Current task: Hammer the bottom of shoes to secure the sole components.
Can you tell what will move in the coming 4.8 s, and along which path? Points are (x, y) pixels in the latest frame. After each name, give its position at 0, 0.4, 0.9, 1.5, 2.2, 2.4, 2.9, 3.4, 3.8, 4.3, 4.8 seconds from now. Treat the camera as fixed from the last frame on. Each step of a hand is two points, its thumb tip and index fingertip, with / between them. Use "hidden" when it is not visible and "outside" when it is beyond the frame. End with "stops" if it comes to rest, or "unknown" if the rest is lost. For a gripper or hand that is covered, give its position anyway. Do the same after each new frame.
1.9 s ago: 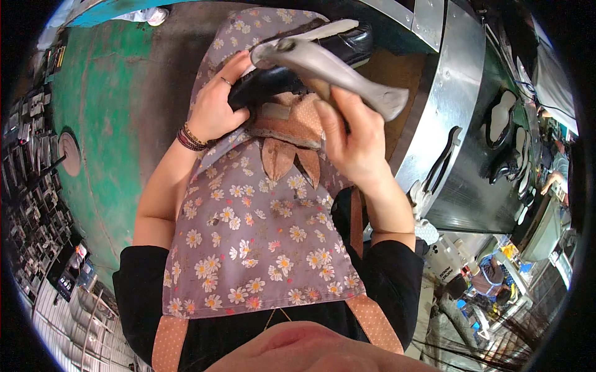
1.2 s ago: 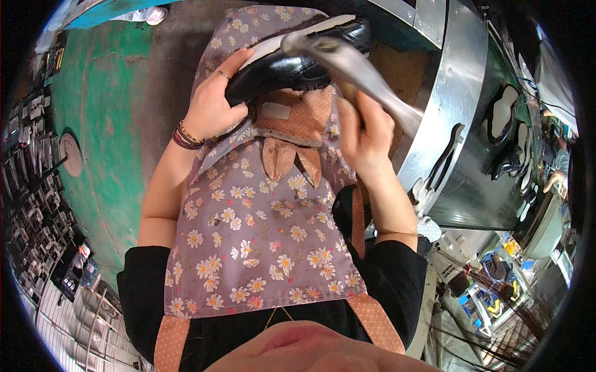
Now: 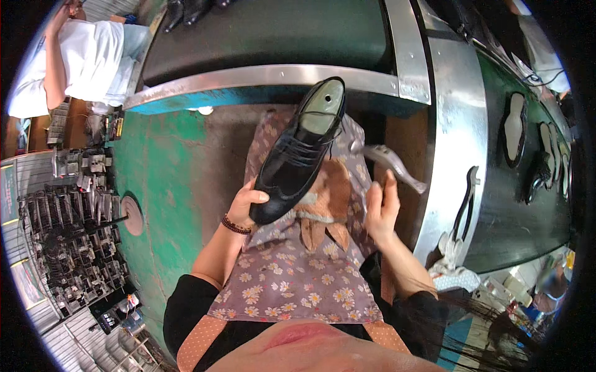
metal cobbler's hammer with wooden handle: (383, 164) (344, 174) (336, 180) (327, 179) (326, 169) (327, 160) (328, 164) (325, 163) (324, 163) (333, 165) (336, 166)
black leather lace-up shoe: (298, 153) (267, 49) outside outside outside outside outside outside outside outside hidden
black leather lace-up shoe: hidden hidden hidden outside (264, 9) (335, 36) (323, 28) (303, 20) (273, 24) (272, 114) (256, 147)
left hand: (264, 197)/(284, 171) (240, 76)/(269, 71) (232, 3)/(231, 3) outside (218, 56)/(231, 20) (202, 83)/(178, 10) (353, 44)/(337, 50) (350, 32)/(340, 33) (265, 74)/(273, 42) (269, 151)/(276, 121) (247, 205)/(246, 145)
right hand: (371, 186)/(375, 170) (344, 192)/(347, 180) (336, 199)/(338, 185) (328, 200)/(330, 184) (327, 191)/(329, 173) (331, 183)/(336, 166) (328, 187)/(336, 168) (334, 184)/(339, 167) (326, 182)/(330, 164) (332, 186)/(336, 168) (337, 189)/(343, 169)

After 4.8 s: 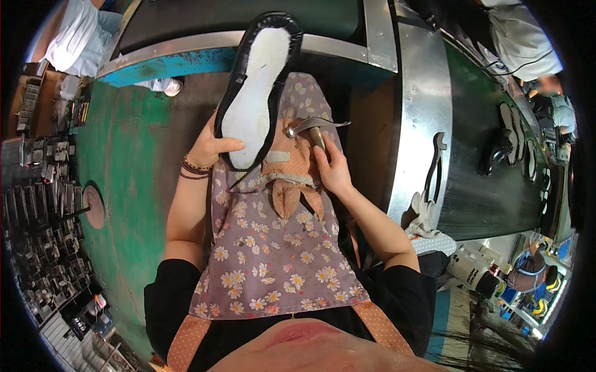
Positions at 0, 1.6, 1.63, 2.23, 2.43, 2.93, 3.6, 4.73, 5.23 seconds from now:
metal cobbler's hammer with wooden handle: (315, 130) (317, 137) (318, 142) (333, 109) (310, 114) (345, 111) (370, 100) (310, 130) (338, 132)
black leather lace-up shoe: (256, 93) (289, 104) (287, 105) (284, 108) (292, 107) (285, 114) (287, 106) (299, 132) (298, 129)
left hand: (241, 145)/(243, 97) (275, 151)/(269, 100) (274, 152)/(268, 101) (277, 148)/(268, 98) (271, 153)/(271, 103) (266, 153)/(261, 100) (261, 148)/(255, 94) (262, 150)/(262, 118) (260, 149)/(265, 116)
right hand: (316, 149)/(320, 134) (313, 164)/(301, 133) (312, 166)/(302, 135) (329, 141)/(333, 117) (322, 144)/(317, 121) (332, 146)/(334, 126) (350, 128)/(357, 108) (319, 153)/(317, 136) (331, 154)/(330, 135)

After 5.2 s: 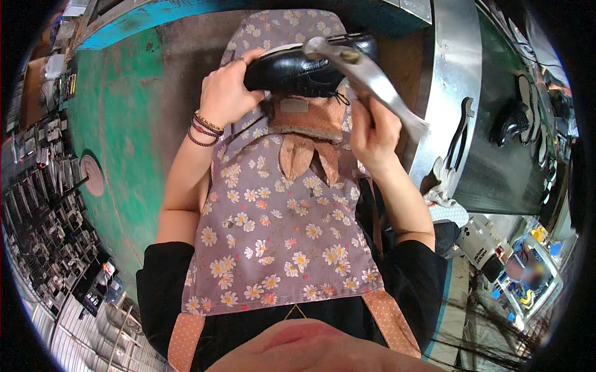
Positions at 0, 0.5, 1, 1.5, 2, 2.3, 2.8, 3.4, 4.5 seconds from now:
metal cobbler's hammer with wooden handle: (359, 74) (350, 73) (357, 68) (318, 57) (263, 93) (324, 80) (374, 68) (416, 52) (360, 57)
black leather lace-up shoe: (305, 69) (305, 68) (308, 70) (302, 78) (314, 65) (315, 69) (311, 68) (316, 63) (305, 70)
left hand: (259, 92)/(263, 54) (257, 91)/(260, 53) (259, 93)/(262, 56) (255, 100)/(255, 64) (261, 93)/(259, 60) (260, 98)/(260, 60) (258, 94)/(259, 55) (255, 90)/(262, 53) (258, 97)/(260, 61)
right hand: (347, 101)/(349, 77) (352, 99)/(352, 76) (367, 93)/(370, 73) (322, 94)/(323, 64) (296, 111)/(275, 78) (327, 110)/(325, 77) (372, 97)/(374, 73) (409, 80)/(417, 59) (352, 92)/(356, 68)

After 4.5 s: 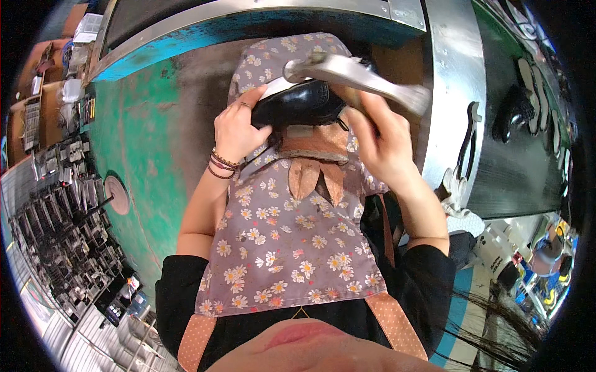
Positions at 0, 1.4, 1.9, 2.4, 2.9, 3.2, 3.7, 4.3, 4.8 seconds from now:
metal cobbler's hammer with wooden handle: (349, 79) (312, 119) (316, 125) (313, 131) (308, 113) (316, 105) (329, 107) (335, 116) (505, 128)
black leather lace-up shoe: (303, 97) outside hidden hidden hidden hidden hidden hidden hidden
black leather lace-up shoe: hidden outside outside hidden outside (175, 7) (244, 69) (297, 66) (305, 66)
left hand: (267, 122)/(265, 89) outside outside unknown
right hand: (346, 114)/(346, 91) (326, 154)/(325, 117) (327, 163)/(328, 127) (317, 166)/(322, 130) (311, 142)/(312, 116) (323, 134)/(332, 104) (336, 131)/(345, 102) (337, 139)/(342, 111) (452, 184)/(507, 141)

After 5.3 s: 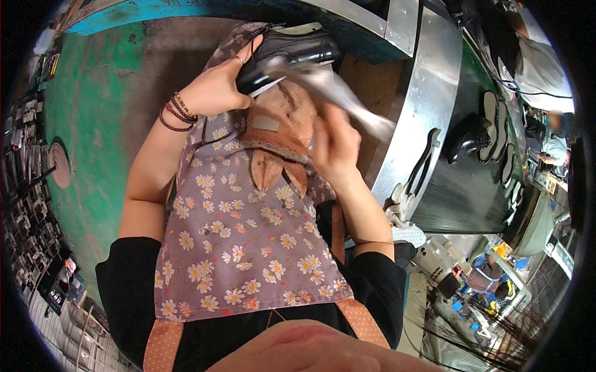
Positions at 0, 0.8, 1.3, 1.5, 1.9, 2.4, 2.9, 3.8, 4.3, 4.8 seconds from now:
metal cobbler's hammer with wooden handle: (321, 88) (278, 125) (333, 91) (350, 77) (362, 79) (410, 97) (398, 66) (319, 75) (313, 90) (322, 63)
black leather lace-up shoe: (287, 54) (281, 63) (282, 63) (280, 64) (284, 69) (280, 84) (295, 82) (297, 81) (300, 85) (295, 80)
left hand: (247, 99)/(258, 37) (239, 108)/(259, 49) (245, 116)/(259, 49) (244, 112)/(259, 49) (245, 114)/(258, 55) (233, 111)/(255, 51) (241, 110)/(253, 67) (243, 109)/(261, 67) (252, 111)/(263, 70) (248, 110)/(259, 69)
right hand: (319, 119)/(322, 95) (298, 149)/(286, 124) (325, 122)/(330, 99) (340, 111)/(349, 89) (348, 110)/(356, 85) (376, 125)/(390, 108) (375, 96)/(401, 66) (327, 109)/(325, 84) (320, 119)/(325, 95) (325, 91)/(329, 57)

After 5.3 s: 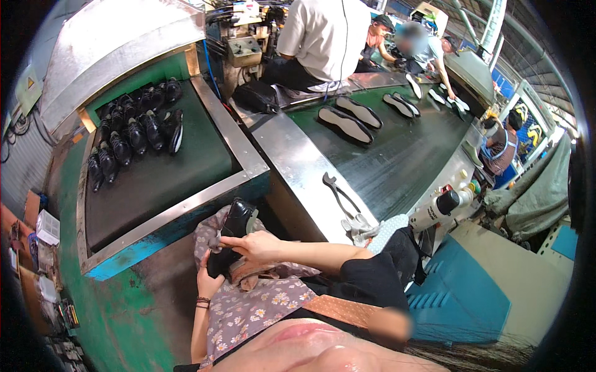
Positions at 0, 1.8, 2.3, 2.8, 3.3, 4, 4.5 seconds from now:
metal cobbler's hammer with wooden handle: (220, 243) (314, 189) (313, 191) (312, 192) stops
black leather lace-up shoe: (231, 234) (219, 226) (207, 154) (193, 111) stops
black leather lace-up shoe: (173, 130) (173, 130) (173, 130) (173, 130) (173, 125) (170, 116) (169, 116)
left hand: (221, 274)/(208, 250) (212, 261)/(217, 247) (209, 172)/(217, 173) (206, 135)/(203, 126) (182, 152)/(186, 134) (173, 142)/(179, 128) (176, 141)/(178, 121)
right hand: (236, 250)/(222, 236) (322, 201)/(319, 188) (319, 203)/(318, 192) (320, 205)/(319, 194) stops

